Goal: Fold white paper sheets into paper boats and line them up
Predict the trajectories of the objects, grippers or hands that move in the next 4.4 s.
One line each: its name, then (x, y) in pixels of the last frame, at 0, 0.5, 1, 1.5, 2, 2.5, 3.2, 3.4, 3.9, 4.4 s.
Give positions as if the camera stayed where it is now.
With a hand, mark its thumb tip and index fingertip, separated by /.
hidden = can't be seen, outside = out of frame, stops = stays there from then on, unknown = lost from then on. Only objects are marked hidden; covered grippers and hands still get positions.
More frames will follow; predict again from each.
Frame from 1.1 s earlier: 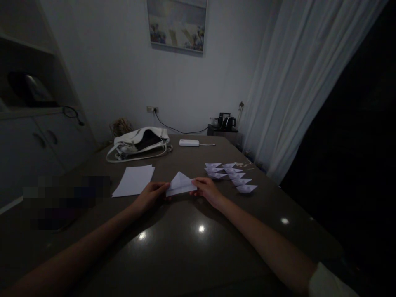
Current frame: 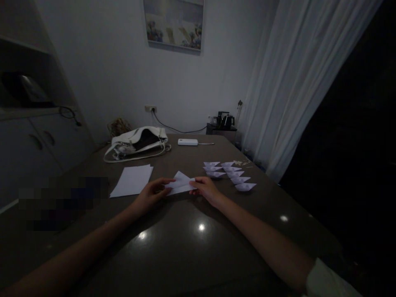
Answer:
left hand: (172, 189)/(174, 182) (175, 195)/(177, 184) (176, 196)/(178, 185) (175, 190)/(177, 184) (176, 198)/(175, 188) (176, 198)/(175, 188) (176, 198)/(178, 185) (175, 196)/(178, 185) (175, 193)/(178, 187) (176, 191)/(179, 195)
right hand: (188, 182)/(189, 185) (188, 183)/(188, 186) (184, 188)/(184, 189) (184, 189)/(184, 191) (183, 190)/(184, 192) (183, 196)/(182, 194) (183, 194)/(182, 194) (182, 192)/(182, 192) (183, 187)/(181, 184) (183, 187)/(182, 186)

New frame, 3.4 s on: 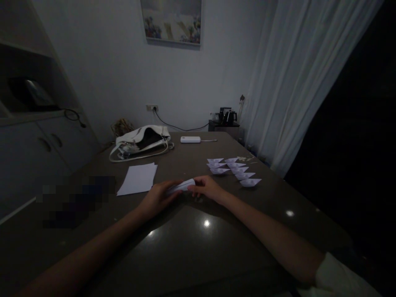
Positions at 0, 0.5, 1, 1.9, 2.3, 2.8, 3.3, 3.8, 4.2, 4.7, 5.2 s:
folded white paper sheet: (182, 186) (182, 187) (182, 188) (182, 194) (181, 197) (179, 204) (184, 194) (185, 188) (187, 184) (181, 193) (182, 191)
left hand: (180, 192)/(182, 182) (180, 189)/(183, 184) (181, 188)/(184, 191) (182, 191)/(181, 200) (181, 191)/(181, 199) (183, 194)/(181, 204) (181, 191)/(180, 200) (178, 187)/(178, 195) (176, 185)/(175, 193) (180, 190)/(181, 193) (181, 191)/(179, 196)
right hand: (187, 189)/(187, 188) (188, 184)/(186, 181) (188, 184)/(187, 182) (184, 191)/(184, 188) (186, 185)/(186, 190) (183, 191)/(185, 196) (189, 182)/(191, 189) (193, 177)/(193, 183) (195, 175)/(195, 180) (186, 185)/(184, 187) (187, 188)/(186, 188)

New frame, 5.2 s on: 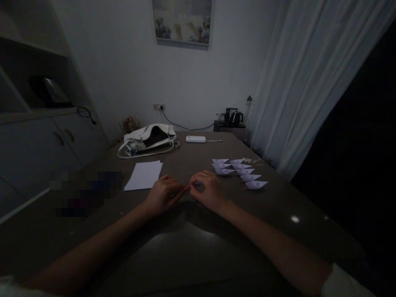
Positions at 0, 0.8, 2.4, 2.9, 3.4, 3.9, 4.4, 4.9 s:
folded white paper sheet: (187, 189) (188, 186) (185, 187) (182, 203) (186, 193) (187, 192) (187, 191) (189, 190)
left hand: (186, 189)/(183, 194) (182, 186)/(184, 186) unknown
right hand: (192, 187)/(191, 187) (193, 183)/(192, 183) (197, 179)/(196, 180) (191, 187)/(191, 184) (186, 190)/(190, 187) (187, 189)/(191, 186) (188, 188)/(192, 187) (191, 187)/(195, 186)

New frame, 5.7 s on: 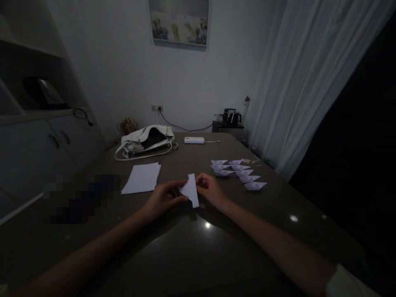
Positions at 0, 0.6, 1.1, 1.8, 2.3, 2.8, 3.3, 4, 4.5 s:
folded white paper sheet: (191, 191) (190, 193) (187, 190) (186, 186) (187, 188) (186, 196) (187, 197) (189, 199) (190, 198)
left hand: (187, 198)/(188, 182) (188, 199)/(188, 188) (186, 193)/(185, 188) (186, 189)/(185, 191) (187, 191)/(186, 196) (184, 191)/(184, 184) (183, 192)/(184, 191) (186, 196)/(187, 194) (185, 194)/(187, 194)
right hand: (191, 187)/(197, 184) (189, 195)/(185, 191) (189, 186)/(185, 191) (191, 185)/(191, 185) (190, 186)/(189, 184) (188, 190)/(186, 191) (187, 189)/(187, 194) (190, 192)/(190, 191) (190, 188)/(188, 187)

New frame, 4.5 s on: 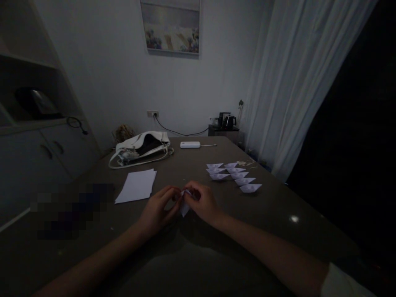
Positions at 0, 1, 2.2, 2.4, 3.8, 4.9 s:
left hand: (179, 201)/(181, 200) (180, 195)/(179, 198) (181, 195)/(180, 198) (181, 195)/(179, 198) (181, 195)/(180, 190) (180, 195)/(178, 198)

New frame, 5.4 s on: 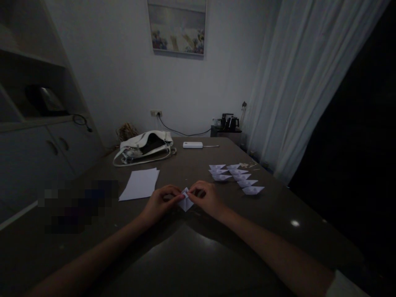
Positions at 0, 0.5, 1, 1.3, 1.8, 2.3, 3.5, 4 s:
folded white paper sheet: (186, 200) (183, 203) (179, 186) (188, 189) (184, 199) (185, 201) (186, 203) (183, 206)
left hand: (184, 196)/(182, 200) (185, 194)/(182, 191) (179, 192)/(177, 196) (183, 204)/(186, 195) (181, 197)/(180, 191) (179, 197)/(180, 195) (185, 194)/(184, 197) (185, 195)/(183, 197)
right hand: (187, 194)/(189, 196) (184, 197)/(184, 192) (190, 187)/(193, 191) (186, 192)/(188, 190) (184, 197)/(183, 198) (184, 196)/(183, 200) (186, 191)/(184, 186) (184, 197)/(185, 201)

